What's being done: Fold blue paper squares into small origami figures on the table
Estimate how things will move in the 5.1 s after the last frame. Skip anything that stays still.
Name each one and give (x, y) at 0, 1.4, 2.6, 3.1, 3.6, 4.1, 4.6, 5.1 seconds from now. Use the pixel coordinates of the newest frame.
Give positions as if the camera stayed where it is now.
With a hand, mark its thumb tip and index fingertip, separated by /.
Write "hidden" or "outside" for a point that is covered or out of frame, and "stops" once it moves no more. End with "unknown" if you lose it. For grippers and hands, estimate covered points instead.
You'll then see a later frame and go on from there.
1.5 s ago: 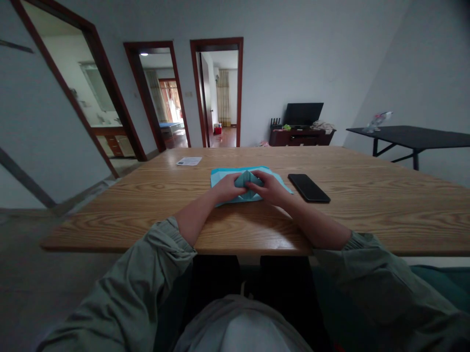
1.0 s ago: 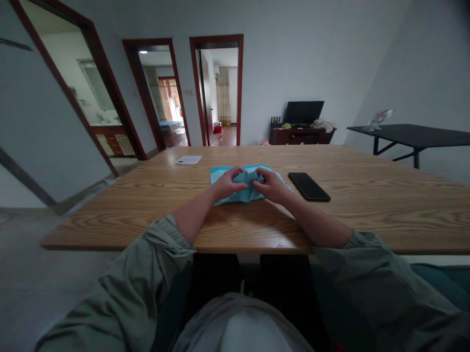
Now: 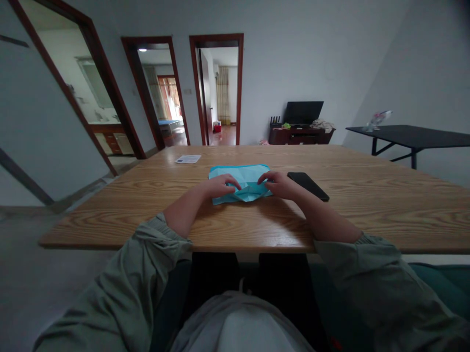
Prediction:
small blue origami boat: (250, 192) (206, 164) (173, 167) stops
light blue folding paper: (242, 176) (242, 176) (244, 184) (244, 186) (238, 191) (242, 196) (240, 193) (241, 180)
left hand: (234, 190)/(240, 191) (200, 170)/(200, 167) (224, 190)/(218, 179) unknown
right hand: (267, 185)/(258, 185) (267, 179)/(263, 170) (271, 177)/(272, 171) (276, 164)/(274, 162) (239, 200)/(235, 192) (252, 191)/(247, 191) (259, 200)/(249, 190) (254, 185)/(263, 195)

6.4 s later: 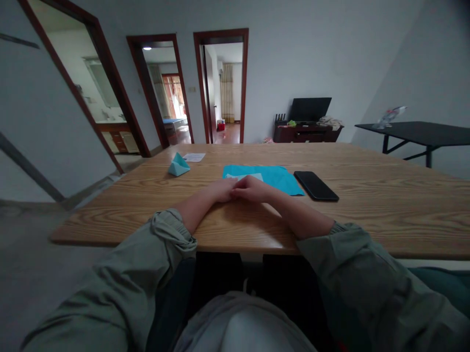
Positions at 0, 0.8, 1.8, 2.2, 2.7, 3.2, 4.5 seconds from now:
light blue folding paper: (245, 178) (245, 186) (244, 164) (246, 183) (246, 190) stops
left hand: (241, 192)/(244, 188) (239, 189)/(230, 177) (223, 149)/(221, 149) (228, 176)/(225, 172) (233, 187)/(239, 180) (243, 196)/(245, 187) (242, 190)/(241, 190)
right hand: (232, 193)/(233, 199) (254, 184)/(260, 176) unknown

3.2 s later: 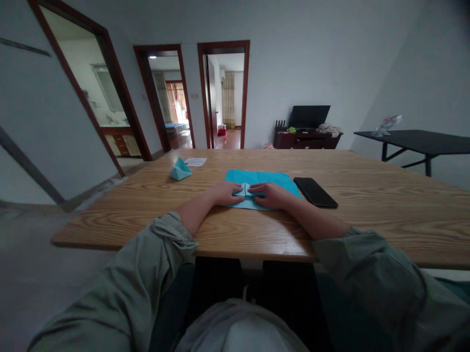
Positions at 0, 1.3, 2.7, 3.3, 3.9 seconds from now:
light blue folding paper: (246, 196) (248, 196) (250, 193) (252, 176) (253, 192)
left hand: (244, 200)/(246, 192) (243, 194)/(242, 194) (238, 197)/(235, 190) (232, 172)/(225, 170) (227, 193)/(230, 194)
right hand: (256, 200)/(247, 191) (256, 198)/(254, 195) (261, 197)/(265, 195) (269, 174)/(276, 165) (278, 195)/(269, 194)

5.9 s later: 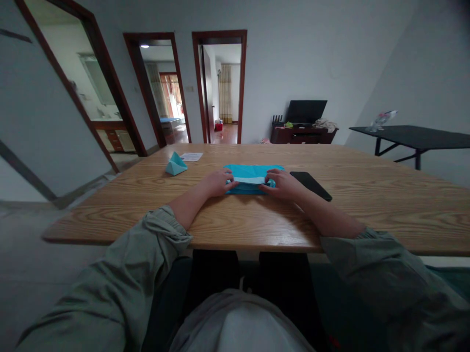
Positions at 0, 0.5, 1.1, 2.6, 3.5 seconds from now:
light blue folding paper: (250, 182) (251, 180) (250, 182) (250, 191) (247, 164)
left hand: (238, 183)/(234, 184) (234, 178)/(233, 180) (229, 184)/(233, 180) (233, 189)/(233, 183) (225, 168)/(225, 167)
right hand: (260, 187)/(266, 185) (264, 179)/(266, 180) (269, 184)/(266, 181) (265, 188)/(265, 183) (274, 169)/(270, 166)

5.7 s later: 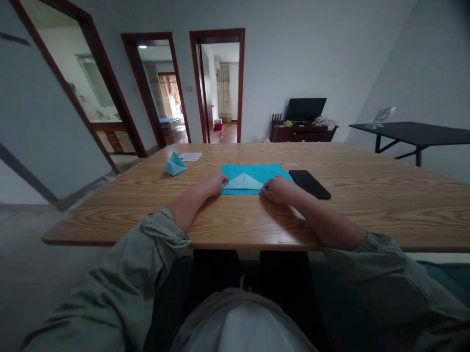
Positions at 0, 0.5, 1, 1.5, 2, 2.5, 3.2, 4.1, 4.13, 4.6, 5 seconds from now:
light blue folding paper: (244, 183) (245, 183) (244, 180) (247, 185) (245, 190) (246, 191) (245, 196) (247, 197) (247, 197) (243, 179) (245, 167)
left hand: (227, 184)/(229, 183) (235, 189)/(232, 176) (235, 191)/(232, 180) (233, 187)/(233, 182) (220, 189)/(222, 185) (221, 190)/(218, 188) (219, 190)/(218, 187) (220, 198)/(222, 192) (220, 197)/(222, 193) (226, 168)/(228, 171) (228, 165)/(226, 163)
right hand: (260, 192)/(264, 193) (265, 188)/(260, 181) (265, 187)/(260, 178) (266, 188)/(261, 182) (266, 190)/(262, 187) (265, 191)/(262, 188) (268, 189)/(266, 187) (266, 197)/(265, 190) (266, 197)/(266, 191) (263, 185)/(268, 184) (267, 176)/(268, 174)

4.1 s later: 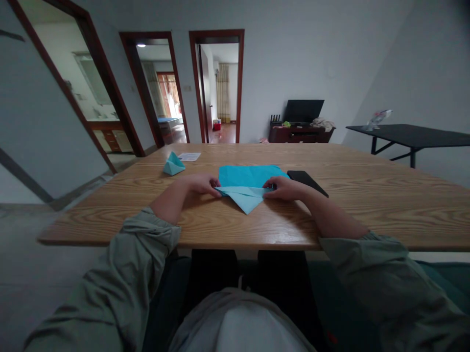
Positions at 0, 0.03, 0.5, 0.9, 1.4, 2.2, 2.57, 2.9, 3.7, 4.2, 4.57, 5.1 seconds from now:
light blue folding paper: (245, 197) (245, 196) (241, 178) (244, 166) (243, 166) (243, 161) (244, 163) (244, 162) (243, 162) (242, 169) (242, 172) (244, 182)
left hand: (219, 197)/(220, 192) (219, 197)/(220, 192) (225, 167)/(226, 170) (227, 164)/(225, 162) (238, 162)/(236, 155) (246, 162)/(247, 152) (247, 162)/(247, 152) (246, 164)/(243, 149) (239, 167)/(241, 147) (228, 164)/(234, 158) (228, 164)/(237, 163) (237, 183)/(238, 169)
right hand: (265, 196)/(264, 190) (265, 196)/(264, 190) (262, 185)/(267, 184) (266, 176)/(267, 173) (252, 176)/(246, 171) (240, 171)/(242, 157) (243, 169)/(245, 154) (242, 170)/(242, 154) (245, 168)/(242, 154) (257, 172)/(248, 157) (257, 174)/(247, 165) (252, 180)/(246, 173)

